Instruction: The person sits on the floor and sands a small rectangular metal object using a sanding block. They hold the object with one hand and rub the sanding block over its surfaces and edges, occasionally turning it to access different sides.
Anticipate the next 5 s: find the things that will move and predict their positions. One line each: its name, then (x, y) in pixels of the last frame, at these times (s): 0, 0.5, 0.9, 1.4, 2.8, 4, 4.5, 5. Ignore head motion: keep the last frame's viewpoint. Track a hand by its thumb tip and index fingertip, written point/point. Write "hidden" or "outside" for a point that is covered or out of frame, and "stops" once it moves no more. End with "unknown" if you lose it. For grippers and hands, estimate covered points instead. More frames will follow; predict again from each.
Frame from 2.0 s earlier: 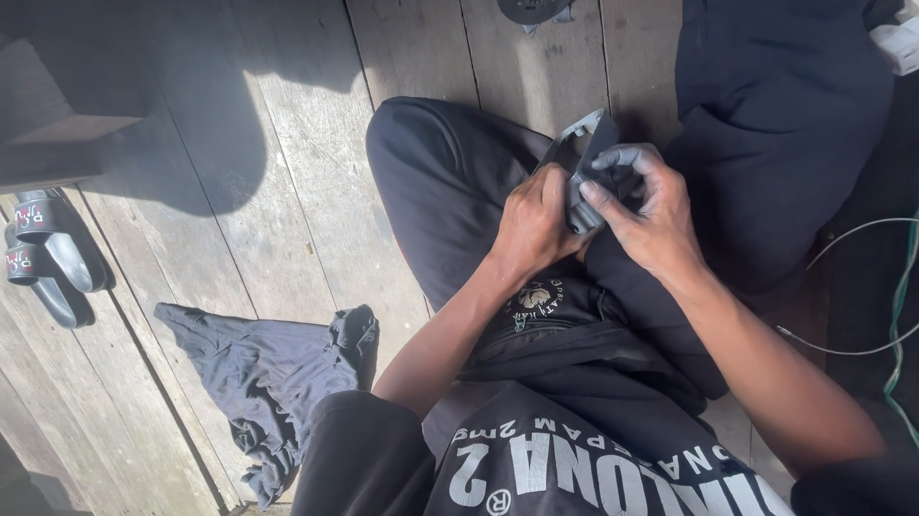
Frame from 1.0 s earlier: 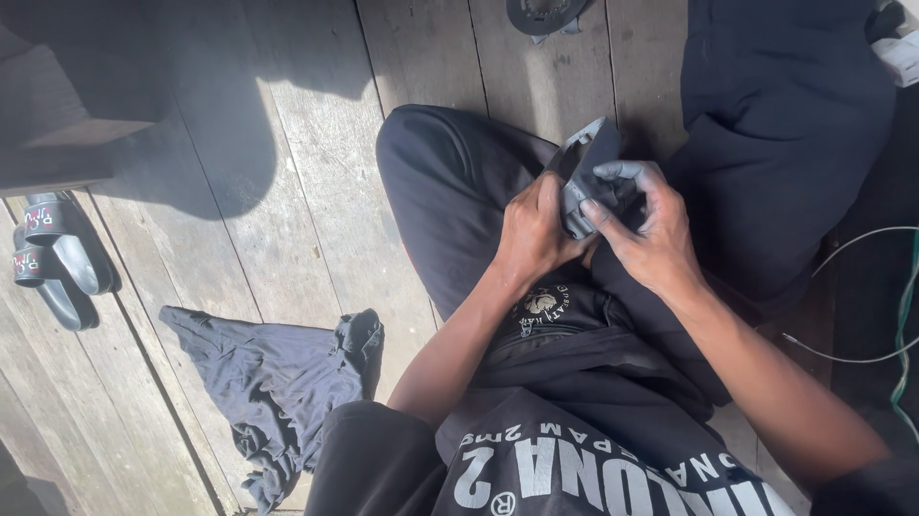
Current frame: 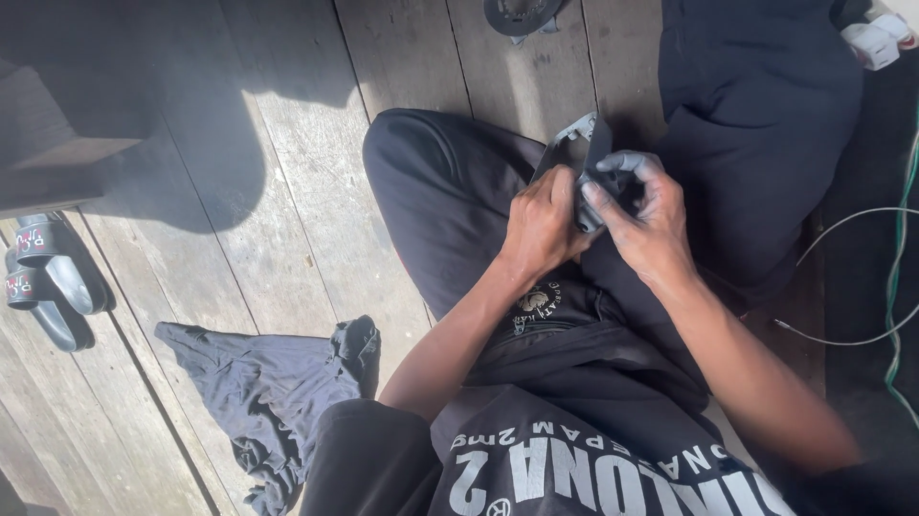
left hand: (597, 208)/(575, 192) (599, 215)/(570, 196) (597, 220)/(570, 197) (602, 226)/(569, 202) (596, 215)/(566, 199) (595, 222)/(569, 208) (592, 227)/(555, 199) (590, 208)/(564, 199)

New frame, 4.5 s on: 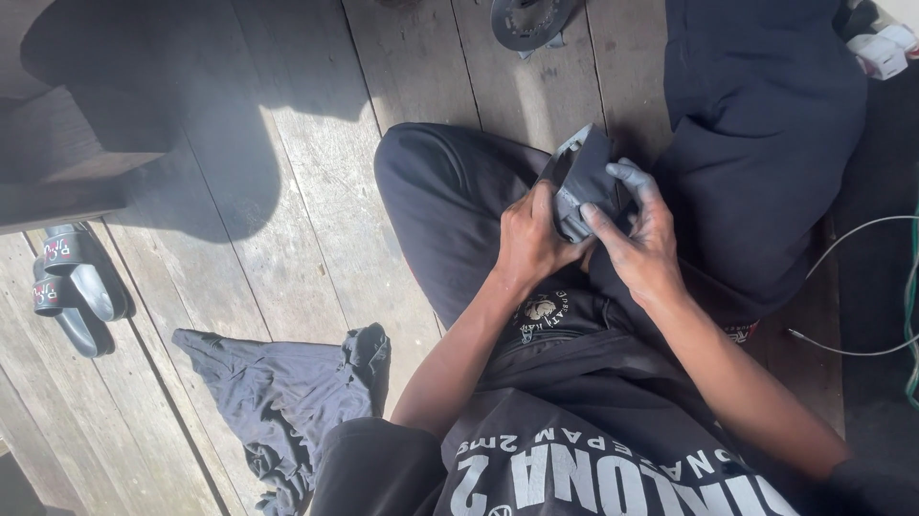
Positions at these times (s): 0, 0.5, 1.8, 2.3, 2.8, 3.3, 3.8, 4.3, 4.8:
gray rectangular metal housing: (580, 182) (576, 178) (580, 181) (583, 184) (582, 182) (580, 181) (577, 187) (559, 203) (558, 203)
small dark sanding pad: (600, 189) (599, 186) (593, 177) (600, 189) (605, 192) (597, 183) (586, 185) (582, 214) (581, 200)
left hand: (593, 229)/(556, 202) (591, 211)/(565, 202) (593, 218)/(563, 203) (593, 219)/(567, 205) (597, 219)/(571, 200) (589, 213)/(563, 199) (582, 222)/(551, 207) (559, 245)/(523, 230) (565, 250)/(520, 224)
right hand: (580, 206)/(607, 168) (580, 203)/(611, 163) (567, 186)/(595, 147) (578, 205)/(609, 166) (587, 212)/(619, 171) (573, 200)/(603, 160) (548, 199)/(587, 145) (541, 219)/(604, 150) (556, 195)/(582, 189)

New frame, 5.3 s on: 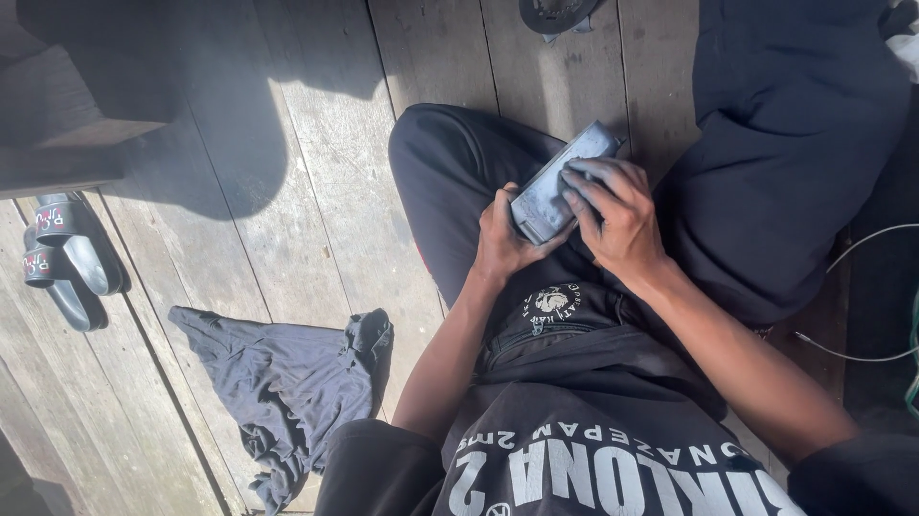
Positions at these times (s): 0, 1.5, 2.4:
small dark sanding pad: (577, 183) (569, 167) (597, 142)
right hand: (563, 191)/(563, 177) (539, 251)/(546, 176) (577, 149)/(585, 139)

